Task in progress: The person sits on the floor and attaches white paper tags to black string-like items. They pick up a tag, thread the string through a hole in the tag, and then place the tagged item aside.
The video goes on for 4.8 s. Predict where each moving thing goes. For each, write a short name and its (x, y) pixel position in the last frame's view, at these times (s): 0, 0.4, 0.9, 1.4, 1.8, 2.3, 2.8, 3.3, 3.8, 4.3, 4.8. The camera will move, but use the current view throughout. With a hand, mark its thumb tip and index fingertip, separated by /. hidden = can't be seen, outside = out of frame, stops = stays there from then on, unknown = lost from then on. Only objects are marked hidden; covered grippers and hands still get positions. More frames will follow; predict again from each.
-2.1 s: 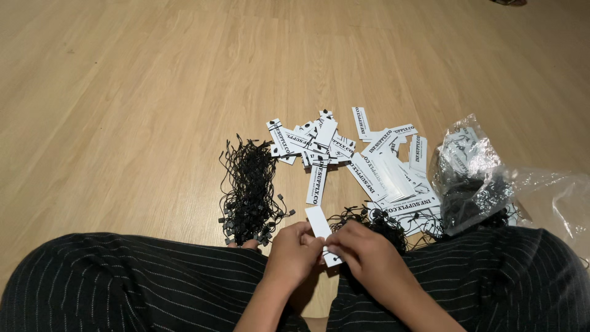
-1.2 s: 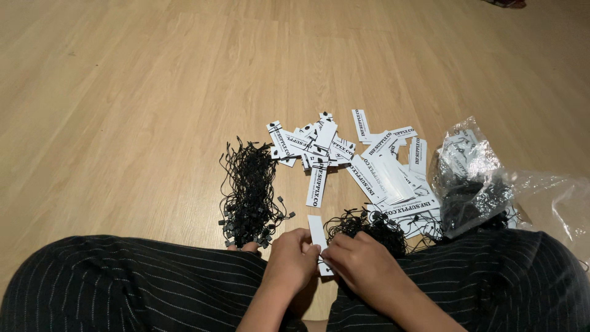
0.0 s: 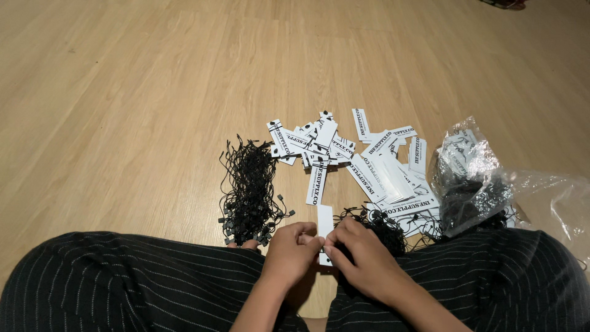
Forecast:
white paper tag with black string: (325, 232) (325, 229) (316, 216) (317, 218) (313, 219) (302, 214) (300, 196) (310, 148) stops
left hand: (321, 239)/(316, 226) (326, 238)/(320, 227) (325, 230)/(325, 222) (321, 234)/(316, 240) (327, 226)/(325, 230) (315, 217)/(305, 226) (316, 208)/(313, 204) (318, 218)/(319, 209) (325, 244)/(325, 245) (322, 218)/(322, 226) (351, 249)/(346, 234)
right hand: (326, 247)/(330, 252) (324, 251)/(330, 244) (332, 239)/(334, 238) (330, 240)/(333, 242) (332, 237)/(336, 240) (337, 228)/(340, 230) (328, 203)/(325, 205) (341, 172)/(343, 161) (335, 245)/(332, 228) (351, 222)/(345, 206) (347, 216)/(341, 213)

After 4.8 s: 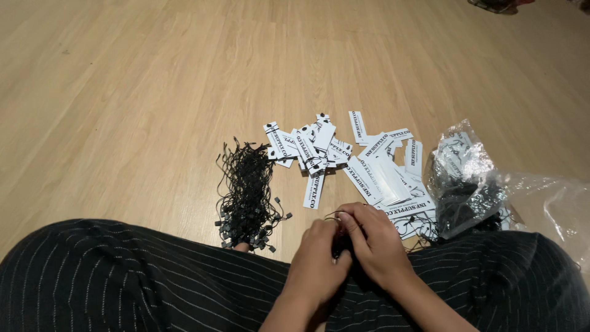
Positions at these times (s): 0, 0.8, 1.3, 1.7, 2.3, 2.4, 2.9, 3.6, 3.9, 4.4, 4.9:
black tag string: hidden hidden hidden hidden hidden hidden (339, 215) (347, 209) (366, 196) (370, 190) (382, 191)
left hand: (348, 251)/(343, 236) (333, 230)/(322, 199) (328, 228)/(329, 201) (354, 248)/(353, 238) (337, 233)/(339, 235) (338, 245)/(344, 243) (333, 222)/(335, 238) (350, 218)/(354, 226) (360, 190)/(365, 212) (371, 197)/(361, 214) (376, 169)/(377, 202)
right hand: (344, 219)/(337, 215) (340, 224)/(328, 214) (335, 237)/(330, 227) (346, 226)/(348, 217) (345, 235)/(348, 241) (367, 199)/(361, 203) (344, 209)/(345, 217) (354, 212)/(345, 217) (376, 194)/(372, 203) (378, 188)/(364, 197) (388, 192)/(383, 200)

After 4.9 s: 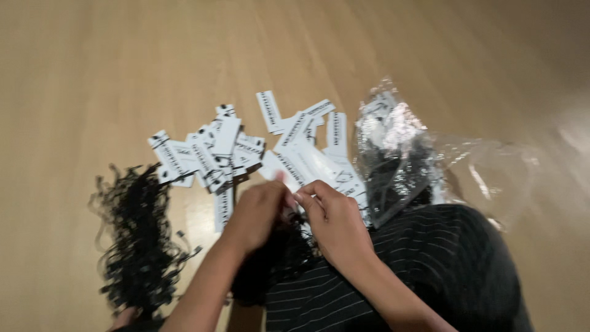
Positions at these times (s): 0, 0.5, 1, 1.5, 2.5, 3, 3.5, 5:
white printed paper tag: hidden hidden hidden (284, 209) (265, 238) (258, 230) (255, 226) (249, 222)
black tag string: (294, 196) (335, 189) (316, 195) (304, 209) (288, 228) (291, 225) (284, 229) (281, 246)
left hand: (281, 173)/(292, 210) (294, 210)/(287, 200) (271, 207)/(280, 204) (283, 211)/(287, 215) (288, 242)/(289, 230) (282, 236)/(287, 235) (279, 231)/(285, 231) (270, 240)/(275, 225)
right hand: (301, 196)/(299, 205) (344, 185)/(333, 190) (316, 195)/(319, 207) (303, 208)/(296, 202) (289, 230)/(284, 233) (293, 228)/(294, 227) (288, 234)/(288, 231) (284, 248)/(288, 239)

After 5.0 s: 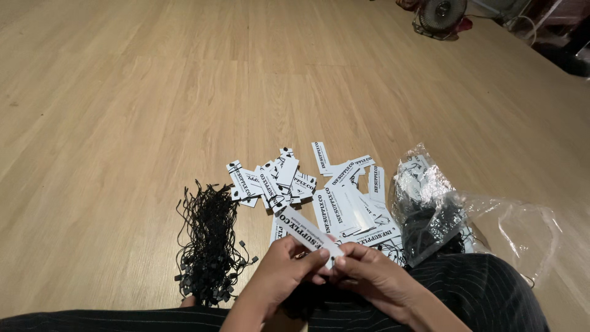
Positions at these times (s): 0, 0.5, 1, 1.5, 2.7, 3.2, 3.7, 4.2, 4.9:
white printed paper tag: (309, 236) (311, 226) (257, 223) (310, 224) (317, 261) (327, 276) (332, 238) (316, 261) (335, 272)
black tag string: (333, 261) (335, 251) (322, 227) (319, 258) (319, 256) (310, 252) (313, 251) (317, 260) (320, 254)
left hand: (328, 251)/(330, 242) (335, 245)/(326, 241) (279, 230)/(264, 231) (311, 243)/(314, 240) (316, 249)/(308, 271) (304, 257)/(306, 266) (313, 240)/(311, 249) (310, 263)/(312, 266) (317, 261)/(315, 253)
right hand: (335, 264)/(338, 258) (336, 250)/(331, 255) (395, 224)/(389, 219) (323, 271)/(322, 266) (322, 260)/(331, 273) (329, 248)/(326, 258) (319, 262)/(319, 272) (327, 264)/(325, 260) (331, 250)/(326, 252)

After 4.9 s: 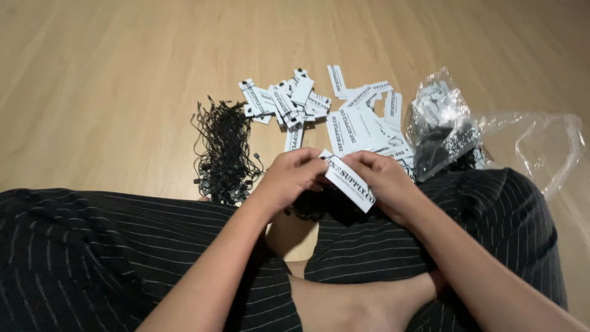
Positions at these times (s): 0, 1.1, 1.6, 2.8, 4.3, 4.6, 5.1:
white printed paper tag: (348, 181) (328, 172) (334, 192) (332, 197) (325, 205) (325, 207) (321, 214)
black tag string: (334, 164) (319, 165) (321, 172) (321, 172) (317, 177) (317, 179) (316, 183)
left hand: (331, 167)/(329, 163) (315, 172)/(322, 157) (326, 178)/(326, 169) (319, 174)/(317, 170) (317, 183)/(310, 179) (316, 186)/(310, 182) (314, 190)/(311, 185)
right hand: (345, 161)/(339, 166) (330, 167)/(333, 167) (334, 168)/(334, 171) (324, 181)/(322, 172) (323, 186)/(320, 183) (324, 188)/(322, 187) (320, 192)/(323, 196)

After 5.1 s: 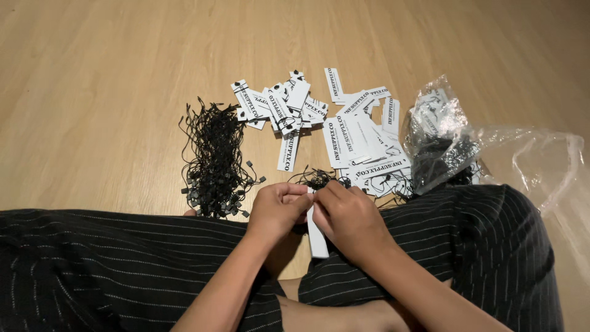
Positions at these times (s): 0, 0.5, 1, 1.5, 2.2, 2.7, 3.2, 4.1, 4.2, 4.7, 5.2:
white printed paper tag: (316, 225) (313, 227) (314, 222) (318, 221) (302, 226) (308, 215) (311, 218) (304, 221) (305, 222) (296, 218) (312, 208)
black tag string: (312, 193) (313, 196) (309, 192) (312, 190) (306, 195) (314, 183) (314, 181) (316, 193) (316, 193) (318, 185) (319, 178)
left hand: (309, 200)/(307, 193) (308, 204)/(308, 196) (306, 201)/(302, 193) (309, 197)/(305, 189) (303, 198)/(300, 183) (315, 183)/(311, 180) (313, 182)/(314, 180) (309, 186)/(311, 186) (312, 186)/(316, 185) (307, 175)/(317, 180) (313, 186)/(312, 177)
right hand: (317, 204)/(319, 207) (316, 210)/(320, 209) (316, 202)/(313, 199) (318, 198)/(320, 203) (308, 211)/(315, 207) (316, 191)/(319, 199) (318, 190)/(318, 200) (310, 207)/(309, 201) (310, 207)/(314, 202) (310, 192)/(314, 190) (328, 177)/(324, 174)

